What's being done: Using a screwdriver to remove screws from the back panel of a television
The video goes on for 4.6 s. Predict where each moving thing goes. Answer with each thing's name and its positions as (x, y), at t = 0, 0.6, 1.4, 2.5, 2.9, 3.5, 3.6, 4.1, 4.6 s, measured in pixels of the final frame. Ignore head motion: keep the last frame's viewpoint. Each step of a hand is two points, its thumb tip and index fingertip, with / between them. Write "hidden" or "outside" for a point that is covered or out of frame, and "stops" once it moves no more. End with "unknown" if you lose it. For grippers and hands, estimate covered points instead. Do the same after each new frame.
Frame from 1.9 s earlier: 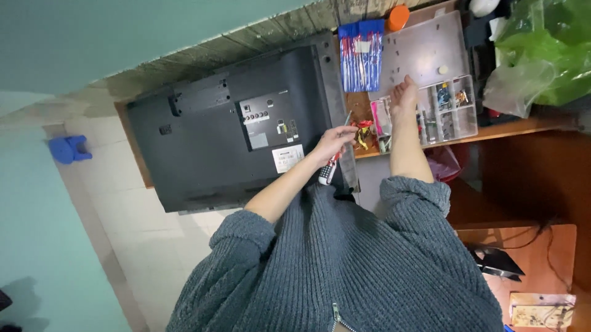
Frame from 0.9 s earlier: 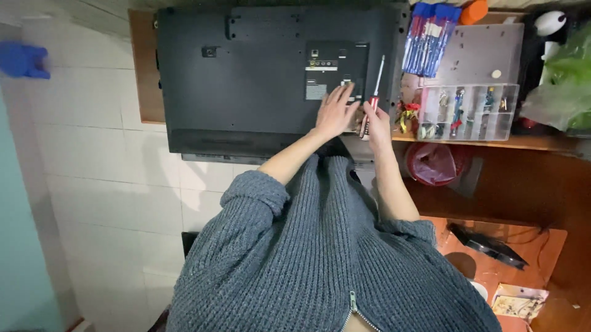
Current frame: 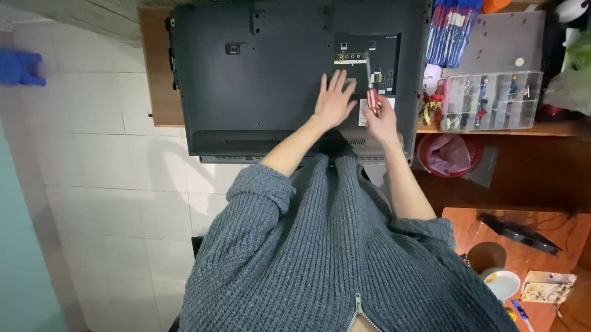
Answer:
screwdriver with red, white and black handle: (372, 95) (357, 66) (360, 59) (351, 47) (352, 50) (352, 48) (352, 48) (361, 46) (364, 44)
left hand: (357, 101)/(356, 83) (349, 98)/(346, 80) (342, 65)/(339, 53) (338, 60)/(337, 58) (339, 62)/(341, 54) (338, 61)/(334, 57) (338, 62)/(334, 57) (339, 65)/(337, 60) (341, 74)/(338, 61)
right hand: (364, 107)/(371, 97) (361, 71)/(369, 61) (363, 63)/(373, 54) (349, 47)/(359, 39) (348, 51)/(354, 44) (353, 51)/(363, 40) (353, 52)/(364, 40) (361, 44)/(373, 33) (370, 37)/(385, 29)

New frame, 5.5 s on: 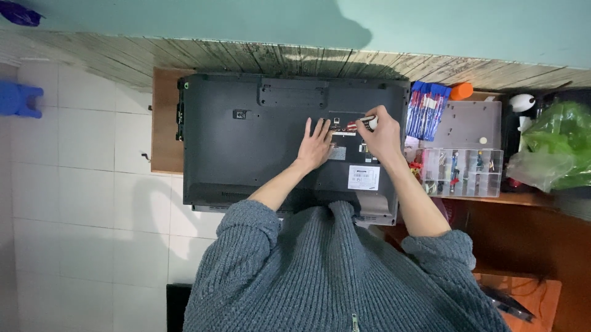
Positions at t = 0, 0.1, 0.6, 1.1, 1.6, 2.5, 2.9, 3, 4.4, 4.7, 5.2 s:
screwdriver with red, white and black handle: (354, 125) (353, 126) (354, 127) (352, 127) (348, 125) (334, 128) (334, 124) (334, 125) (334, 130) (337, 131) (340, 125)
left hand: (333, 147)/(331, 132) (333, 147)/(331, 132) (332, 137)/(330, 129) (332, 132)/(331, 128) (333, 131)/(331, 127) (333, 130)/(329, 128) (338, 128)/(338, 125) (335, 124)/(335, 126) (333, 132)/(336, 131) stops
right hand: (359, 122)/(368, 117) (359, 123)/(368, 117) (358, 124)/(369, 119) (355, 125)/(365, 119) (346, 123)/(357, 116) (333, 132)/(337, 123) (327, 123)/(341, 119) (326, 121)/(339, 120) (334, 133)/(339, 125) (329, 138)/(340, 128) (341, 133)/(344, 122)

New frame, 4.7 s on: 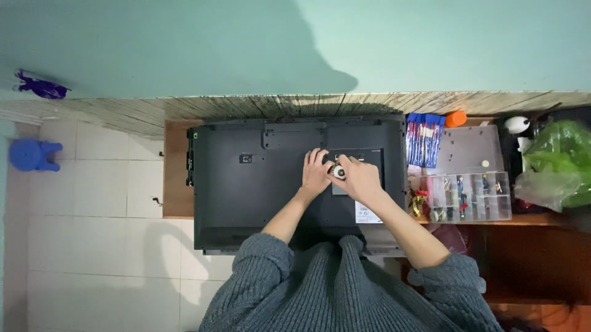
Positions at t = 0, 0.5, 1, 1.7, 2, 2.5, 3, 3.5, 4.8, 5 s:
screwdriver with red, white and black handle: (338, 171) (341, 165) (341, 165) (347, 164) (349, 164) (347, 167) (338, 172) (335, 167) (334, 165) hidden
right hand: (332, 177)/(341, 167) (342, 172)/(344, 162) (344, 172)/(345, 161) (349, 168)/(352, 158) (350, 169)/(355, 158) (346, 173)/(349, 163) (337, 176)/(342, 168) (331, 168)/(339, 163) (332, 162)/(341, 160) (330, 165)/(334, 162)

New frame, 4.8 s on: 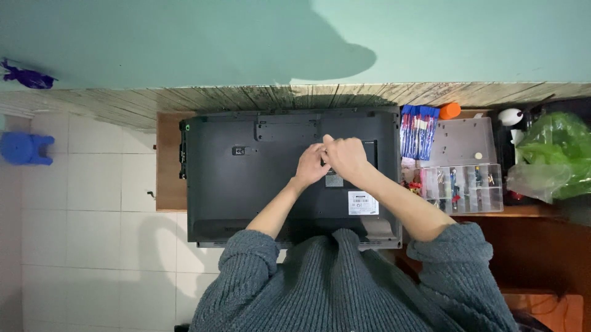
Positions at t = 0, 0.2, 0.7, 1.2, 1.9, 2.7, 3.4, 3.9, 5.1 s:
left hand: (330, 163)/(329, 159) (333, 162)/(333, 156) (343, 166)/(333, 164) (350, 165)/(340, 161) (343, 165)/(334, 159) (347, 153)/(341, 148) (350, 157)/(342, 144) (345, 157)/(336, 139) (342, 157)/(334, 145)
right hand: (324, 154)/(333, 153) (322, 158)/(326, 155) (318, 168)/(327, 160) (325, 166)/(327, 159) (322, 162)/(333, 158) (330, 157)/(338, 150) (330, 162)/(331, 157) (323, 161)/(326, 157) (324, 155)/(331, 149)

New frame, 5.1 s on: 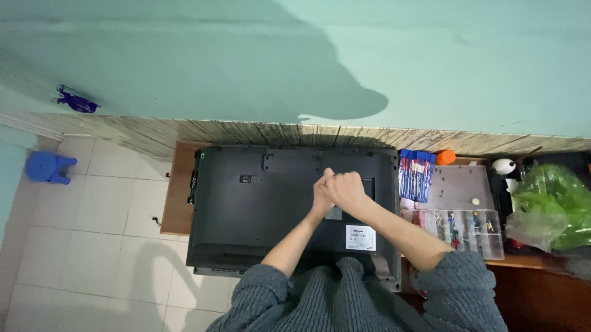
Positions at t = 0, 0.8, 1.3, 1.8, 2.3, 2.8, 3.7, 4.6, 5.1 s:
left hand: (343, 191)/(336, 180) (335, 195)/(337, 184) (332, 197)/(331, 171) (331, 193)/(332, 185) (328, 193)/(328, 184) (329, 188)/(329, 182) (328, 192)/(330, 179) (319, 183)/(320, 173) (317, 179)/(318, 177)
right hand: (325, 186)/(332, 182) (326, 191)/(327, 182) (327, 197)/(327, 187) (321, 194)/(325, 186) (324, 192)/(330, 185) (324, 188)/(326, 182) (320, 192)/(321, 184) (319, 190)/(316, 168) (321, 188)/(318, 168)

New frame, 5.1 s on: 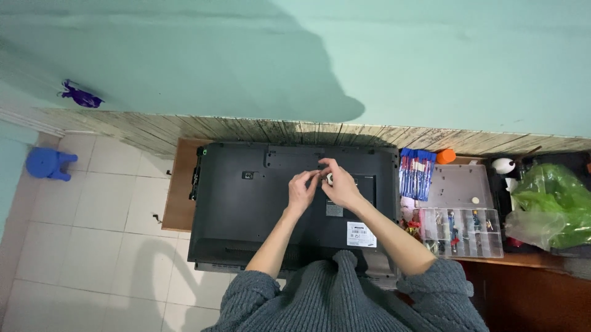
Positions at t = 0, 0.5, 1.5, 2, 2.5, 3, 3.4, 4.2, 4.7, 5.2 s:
left hand: (318, 175)/(320, 173) (315, 178)/(316, 169) (318, 178)/(319, 172) (319, 175)/(317, 171) (321, 175)/(317, 172) (317, 173)/(319, 171) (314, 173)/(318, 171) (325, 189)/(325, 181) stops
right hand: (323, 184)/(320, 164) (319, 185)/(315, 166) (314, 183)/(315, 168) (314, 182)/(316, 168) (315, 182)/(317, 168) (315, 181)/(317, 168) (312, 183)/(315, 169) (317, 192)/(321, 183) (321, 188)/(328, 176) (317, 183)/(327, 173)

